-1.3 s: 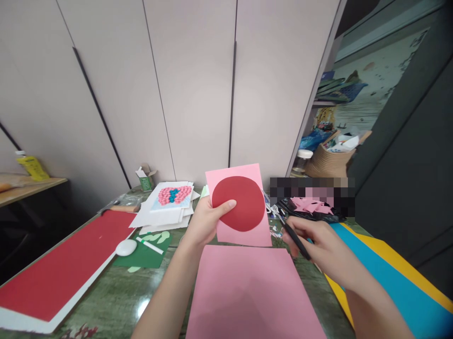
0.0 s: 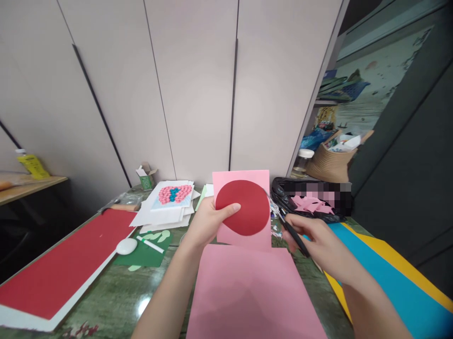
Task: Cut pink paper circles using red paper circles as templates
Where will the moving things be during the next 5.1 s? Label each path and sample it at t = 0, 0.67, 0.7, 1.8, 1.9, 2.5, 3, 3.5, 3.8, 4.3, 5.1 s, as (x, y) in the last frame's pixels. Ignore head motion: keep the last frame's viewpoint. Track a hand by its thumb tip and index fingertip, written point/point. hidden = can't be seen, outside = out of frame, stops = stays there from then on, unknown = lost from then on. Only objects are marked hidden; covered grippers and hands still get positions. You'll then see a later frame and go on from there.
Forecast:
red paper circle: (243, 207) (242, 208) (242, 208) (241, 208) (242, 209) (245, 214) (244, 215) (244, 216) (244, 216) (245, 217) (246, 222)
small pink paper sheet: (242, 209) (241, 210) (241, 210) (241, 210) (241, 210) (244, 216) (244, 217) (244, 218) (243, 218) (243, 219) (244, 224)
black-handled scissors: (285, 223) (283, 221) (283, 221) (278, 217) (278, 218) (282, 222) (282, 223) (284, 224) (285, 224) (286, 224) (284, 228)
left hand: (240, 205)/(242, 202) (239, 205)/(242, 201) (239, 205)/(242, 201) (239, 205)/(241, 204) (239, 205)/(241, 204) (242, 211)/(242, 210) (241, 212)/(242, 212) (240, 213)/(241, 215) (241, 213)/(242, 211) (241, 215)/(242, 210) (242, 218)/(243, 212)
right hand: (282, 230)/(296, 247) (284, 230)/(296, 246) (284, 230)/(295, 245) (278, 227)/(288, 237) (277, 227)/(288, 238) (277, 226)/(283, 238) (280, 228)/(289, 240) (283, 228)/(296, 242) (285, 230)/(300, 243) (286, 233)/(303, 243) (282, 233)/(295, 243)

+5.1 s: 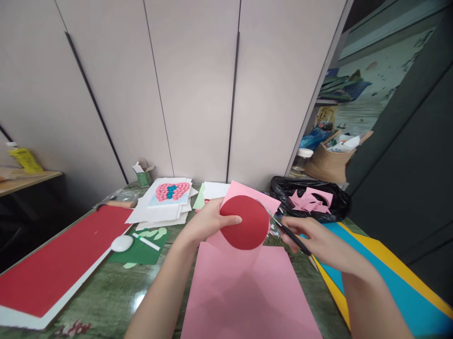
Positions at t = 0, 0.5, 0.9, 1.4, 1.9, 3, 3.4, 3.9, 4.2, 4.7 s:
red paper circle: (245, 222) (244, 225) (243, 225) (246, 229) (246, 229) (242, 230) stops
small pink paper sheet: (243, 224) (242, 227) (242, 227) (244, 231) (244, 231) (240, 232) stops
left hand: (241, 218)/(242, 212) (240, 221)/(242, 212) (239, 221)/(242, 212) (242, 225)/(244, 219) (241, 225)/(243, 218) (238, 226)/(239, 221) (237, 228)/(237, 222) (237, 227)/(237, 225) stops

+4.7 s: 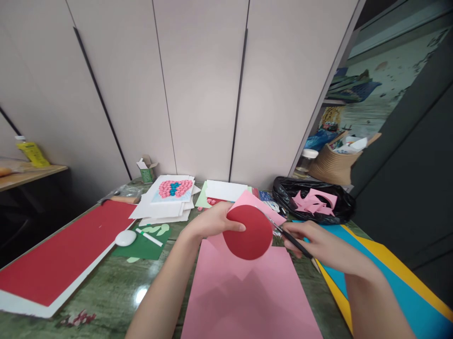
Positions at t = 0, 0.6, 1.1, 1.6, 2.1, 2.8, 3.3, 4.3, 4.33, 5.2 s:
red paper circle: (248, 232) (247, 230) (253, 237) (259, 236) (260, 230) (274, 209) (273, 212) (255, 195) (255, 195) (261, 197)
small pink paper sheet: (246, 234) (245, 231) (251, 237) (259, 237) (262, 231) (273, 209) (272, 211) (253, 192) (254, 192) (259, 194)
black-handled scissors: (285, 234) (285, 233) (300, 212) (281, 225) (285, 223) (318, 210) (319, 208) (298, 223) (297, 223) (295, 220)
left hand: (244, 228)/(245, 225) (242, 225)/(243, 222) (248, 232)/(248, 233) (250, 231)/(258, 235) (254, 225)/(261, 229) (258, 209)/(253, 194) (263, 209)/(264, 203) (244, 197)/(240, 180) (245, 197)/(241, 181) (250, 200)/(245, 184)
right hand: (288, 241)/(299, 251) (285, 241)/(297, 249) (283, 229)/(286, 219) (283, 234)/(286, 229) (288, 230)/(281, 228) (295, 208)/(305, 208) (294, 208)/(302, 208) (294, 231)/(288, 246) (294, 230)/(287, 244) (287, 224)/(286, 240)

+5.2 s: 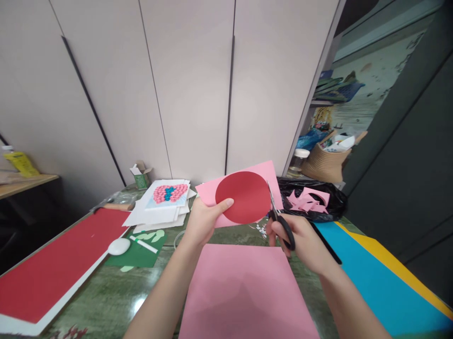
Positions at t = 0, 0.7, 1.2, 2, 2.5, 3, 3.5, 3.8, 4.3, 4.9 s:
red paper circle: (243, 198) (244, 197) (242, 199) (241, 201) (241, 202) (243, 204) (243, 205) (243, 206) (240, 207) (239, 209)
small pink paper sheet: (241, 195) (241, 195) (240, 197) (239, 199) (239, 200) (241, 202) (240, 203) (240, 204) (238, 205) (238, 207)
left hand: (233, 201)/(229, 185) (233, 199)/(230, 186) (231, 201)/(229, 187) (230, 201)/(226, 183) (231, 202)/(229, 185) (233, 204)/(231, 187) (232, 204)/(231, 191) (232, 205)/(231, 191) (230, 205)/(230, 191) (229, 207)/(230, 199)
right hand: (269, 222)/(270, 238) (269, 223)/(273, 239) (265, 220)/(267, 233) (268, 223)/(274, 238) (271, 225)/(278, 239) (272, 224)/(281, 240) (273, 226)/(283, 242) (271, 224)/(275, 238) (269, 225)/(280, 241) (275, 230)/(288, 245)

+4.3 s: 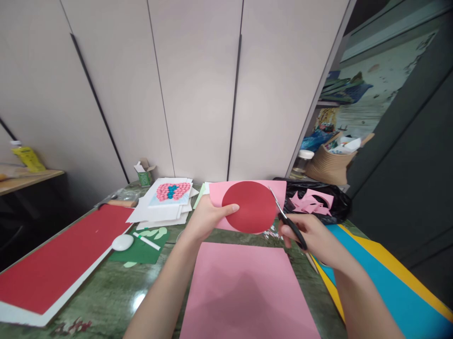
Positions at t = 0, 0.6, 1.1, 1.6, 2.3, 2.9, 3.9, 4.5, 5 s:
red paper circle: (249, 207) (248, 210) (248, 211) (250, 215) (247, 218) (248, 223) (247, 225) (246, 227) (250, 237)
small pink paper sheet: (247, 205) (247, 208) (247, 210) (249, 213) (247, 216) (248, 220) (247, 223) (246, 224) (250, 234)
black-handled scissors: (285, 218) (288, 223) (290, 225) (288, 224) (288, 227) (290, 232) (288, 232) (287, 232) (296, 223)
left hand: (240, 206)/(239, 192) (239, 207)/(239, 199) (238, 209)/(238, 203) (239, 212)/(239, 204) (237, 213)/(238, 207) (239, 217)/(239, 205) (238, 220)/(241, 210) (236, 221)/(239, 212) (240, 230)/(246, 226)
right hand: (278, 227)/(289, 243) (283, 231)/(297, 247) (286, 233)/(301, 248) (285, 233)/(296, 245) (285, 235)/(302, 248) (286, 241)/(299, 253) (288, 241)/(299, 253) (289, 244)/(299, 255) (283, 232)/(283, 225)

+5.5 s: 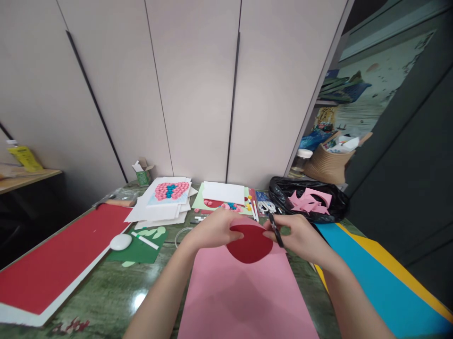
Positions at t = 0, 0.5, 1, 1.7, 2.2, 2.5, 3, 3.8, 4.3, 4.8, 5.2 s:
red paper circle: (250, 243) (254, 231) (257, 215) (231, 193) (231, 193) (239, 201) (239, 201) (239, 201) (239, 202) stops
small pink paper sheet: (251, 240) (256, 230) (258, 214) (229, 187) (229, 186) (236, 194) (235, 194) (235, 194) (235, 196) stops
black-handled scissors: (287, 222) (283, 223) (299, 205) (279, 227) (273, 223) stops
left hand: (240, 235)/(255, 232) (244, 221)/(246, 203) (255, 217)/(251, 217) (229, 194)/(227, 187) (229, 195)/(226, 185) (237, 201)/(234, 191) (237, 200)/(235, 192) (236, 200)/(234, 190) (238, 201)/(235, 193) stops

